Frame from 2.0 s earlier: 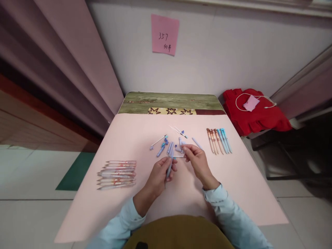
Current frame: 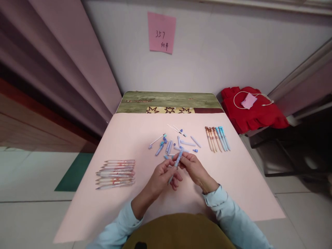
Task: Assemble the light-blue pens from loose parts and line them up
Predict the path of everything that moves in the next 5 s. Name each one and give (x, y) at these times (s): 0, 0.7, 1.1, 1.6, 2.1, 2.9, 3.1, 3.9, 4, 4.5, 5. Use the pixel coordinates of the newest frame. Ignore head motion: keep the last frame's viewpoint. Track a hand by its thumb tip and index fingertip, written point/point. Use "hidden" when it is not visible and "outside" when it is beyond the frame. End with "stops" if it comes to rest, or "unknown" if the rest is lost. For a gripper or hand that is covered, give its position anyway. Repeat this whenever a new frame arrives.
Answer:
light-blue pen front barrel with refill: (172, 176) (170, 176) (169, 174) (163, 169) (162, 171) (161, 168) (155, 167) (160, 182) (160, 182) (160, 183) (161, 185)
light-blue pen rear barrel: (179, 158) (180, 151) (182, 150) (172, 168) (168, 167) (170, 167) (165, 166) (167, 170) (166, 171) (165, 172) (169, 175)
left hand: (177, 165)/(176, 168) (175, 164)/(175, 169) (173, 166)/(174, 163) (170, 161)/(171, 167) (168, 159)/(168, 166) (171, 161)/(171, 163) (165, 160)/(164, 162) (166, 167)/(165, 169) (166, 167)/(165, 170) (165, 169)/(165, 170) (167, 170)/(168, 169)
right hand: (178, 155)/(175, 159) (179, 152)/(175, 153) (180, 152)/(177, 151) (174, 171)/(174, 172) (183, 153)/(184, 155) (184, 145)/(183, 145) (185, 144)/(185, 145) (172, 172)/(170, 169) (172, 173)/(169, 171) (171, 174)/(171, 166) (175, 180)/(170, 175)

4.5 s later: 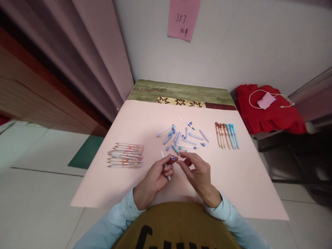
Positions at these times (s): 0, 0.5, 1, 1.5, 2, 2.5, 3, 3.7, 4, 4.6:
light-blue pen front barrel with refill: (167, 168) (168, 170) (167, 169) (168, 166) (169, 171) (169, 169) (171, 175) (169, 178) (175, 187) (175, 191)
light-blue pen rear barrel: (173, 159) (176, 161) (177, 162) (179, 161) (178, 163) (178, 164) (178, 171) (177, 178) (183, 175) (186, 177)
left hand: (173, 155)/(173, 157) (175, 157)/(175, 156) (173, 156)/(175, 160) (175, 154)/(175, 163) (176, 159)/(177, 162) (176, 156)/(175, 158) (177, 162)/(178, 166) (179, 169)/(174, 171) (182, 171)/(180, 174) (188, 178)/(186, 182)
right hand: (179, 161)/(180, 153) (182, 167)/(178, 162) (183, 167)/(181, 162) (186, 166)/(185, 163) (183, 173)/(181, 169) (187, 165)/(186, 166) (180, 170)/(180, 180) (179, 172)/(176, 173) (185, 170)/(183, 171) (188, 170)/(185, 172)

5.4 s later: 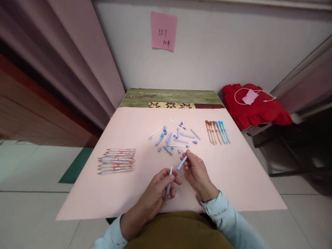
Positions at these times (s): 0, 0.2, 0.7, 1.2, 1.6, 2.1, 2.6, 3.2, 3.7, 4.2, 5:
light-blue pen front barrel with refill: (169, 188) (170, 186) (172, 189) (170, 191) (169, 190) (171, 190) (172, 190) (172, 190) (171, 190) (173, 178) (178, 162)
light-blue pen rear barrel: (182, 163) (182, 158) (182, 164) (179, 170) (176, 168) (176, 170) (176, 170) (176, 171) (175, 176) (180, 158) (184, 146)
left hand: (176, 174)/(177, 175) (176, 175)/(179, 177) (179, 180)/(182, 180) (179, 179)/(180, 178) (175, 172)/(177, 174) (175, 170)/(179, 178) (175, 170)/(181, 176) (177, 172)/(181, 184) (176, 173)/(180, 184) (179, 163)/(182, 170) (185, 150)/(187, 155)
right hand: (187, 149)/(184, 155) (187, 145)/(185, 152) (185, 149)/(183, 155) (181, 154)/(180, 162) (180, 160)/(174, 155) (174, 170)/(172, 169) (179, 167)/(172, 165) (179, 168)/(172, 168) (177, 168)/(178, 174) (182, 158)/(175, 159) (184, 148)/(181, 149)

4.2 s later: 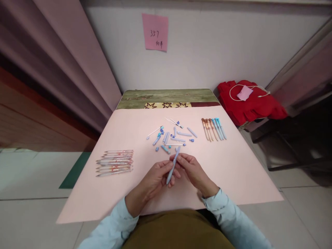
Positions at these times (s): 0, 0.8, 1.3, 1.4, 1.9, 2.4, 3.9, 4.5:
light-blue pen front barrel with refill: (170, 176) (175, 161) (177, 168) (171, 162) (168, 160) (165, 158) (161, 173) (169, 171)
light-blue pen rear barrel: (176, 156) (180, 145) (183, 153) (175, 146) (173, 146) (175, 145) (173, 161) (179, 157)
left hand: (175, 161)/(179, 168) (181, 149)/(184, 153) (184, 153)/(185, 157) (176, 146)/(179, 148) (173, 145)/(177, 147) (171, 143)/(172, 145) (169, 165)/(171, 168) (179, 161)/(179, 163)
right hand: (177, 156)/(172, 158) (180, 147)/(177, 148) (186, 148)/(185, 154) (187, 148)/(187, 149) (186, 133)/(185, 134) (178, 136)/(177, 140) (176, 150)/(177, 148) (186, 136)/(185, 133)

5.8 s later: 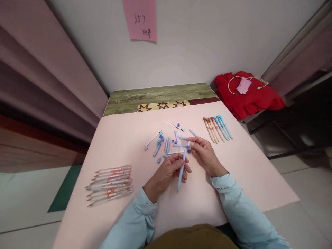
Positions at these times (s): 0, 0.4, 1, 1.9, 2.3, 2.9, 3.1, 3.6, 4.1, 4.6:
light-blue pen front barrel with refill: (181, 178) (180, 176) (177, 174) (182, 191) (182, 190) (176, 171) (177, 171) (176, 172) (174, 173) (168, 162)
light-blue pen rear barrel: (185, 156) (184, 154) (184, 153) (192, 171) (191, 170) (179, 149) (180, 150) (180, 152) (178, 154) (167, 148)
small white pen clicker insert: hidden hidden hidden hidden (181, 132) (181, 141) (181, 142) (180, 145) hidden hidden
left hand: (185, 160)/(187, 162) (185, 158)/(187, 161) (183, 157)/(184, 156) (192, 175)/(191, 179) (190, 174)/(192, 178) (179, 154)/(182, 155) (180, 155)/(182, 156) (179, 155)/(182, 155) (178, 154)/(182, 154) (165, 146)/(171, 146)
right hand: (190, 143)/(187, 141) (186, 147)/(183, 145) (185, 156)/(182, 158) (181, 137)/(181, 135) (182, 134)/(183, 134) (183, 140)/(180, 140) (183, 141)/(180, 141) (182, 144)/(179, 143) (181, 146)/(176, 147) (203, 129)/(200, 132)

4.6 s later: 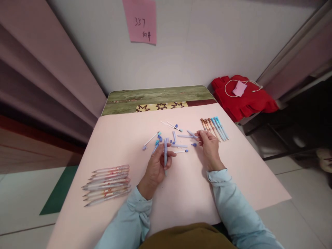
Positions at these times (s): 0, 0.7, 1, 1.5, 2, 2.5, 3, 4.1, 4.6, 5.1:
light-blue pen front barrel with refill: (165, 161) (168, 163) (168, 160) (162, 162) (170, 170) stops
light-blue pen rear barrel: (165, 147) (170, 149) (169, 148) (160, 147) (176, 154) (179, 156) (178, 154) (177, 158) (174, 156) (176, 160)
blue pen end cap: (187, 151) (187, 151) (187, 151) (187, 149) (189, 144) (187, 141) (180, 146) (178, 152) (175, 150) (178, 155)
left hand: (164, 145)/(169, 146) (169, 148)/(173, 149) (169, 147)/(173, 149) (159, 144)/(164, 146) (177, 152)/(179, 150) (179, 154)/(181, 157) (178, 152)/(181, 154) (178, 154)/(181, 157) (174, 152)/(179, 158) (175, 156)/(182, 156)
right hand: (201, 130)/(197, 133) (198, 139)/(198, 139) (195, 146)/(195, 143) (189, 152)/(187, 150) (191, 146)/(190, 145) (189, 140)/(188, 139) (182, 148)/(181, 144) (180, 154)/(177, 153) (202, 135)/(202, 138) (195, 143)/(194, 142)

